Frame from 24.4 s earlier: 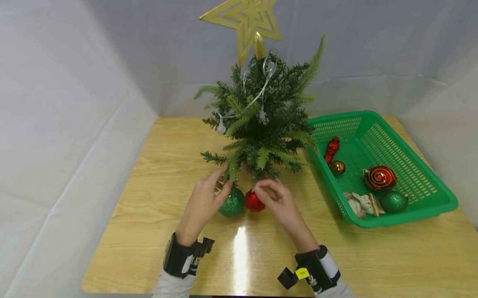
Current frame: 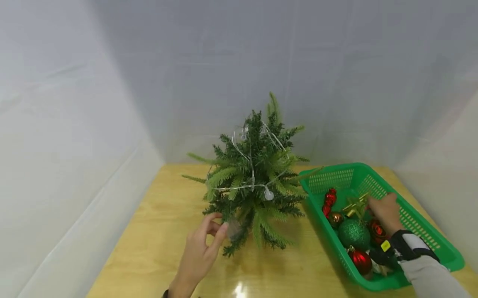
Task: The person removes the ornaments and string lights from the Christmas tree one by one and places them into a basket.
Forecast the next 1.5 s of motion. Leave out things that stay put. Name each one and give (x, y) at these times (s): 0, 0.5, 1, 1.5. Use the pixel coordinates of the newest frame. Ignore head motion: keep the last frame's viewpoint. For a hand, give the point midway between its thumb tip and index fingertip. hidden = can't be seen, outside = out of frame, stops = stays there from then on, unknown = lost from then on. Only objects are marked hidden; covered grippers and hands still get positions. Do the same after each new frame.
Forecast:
gold star tree topper: (357, 206) (349, 212) stops
right hand: (364, 194) (341, 173) (298, 136) unknown

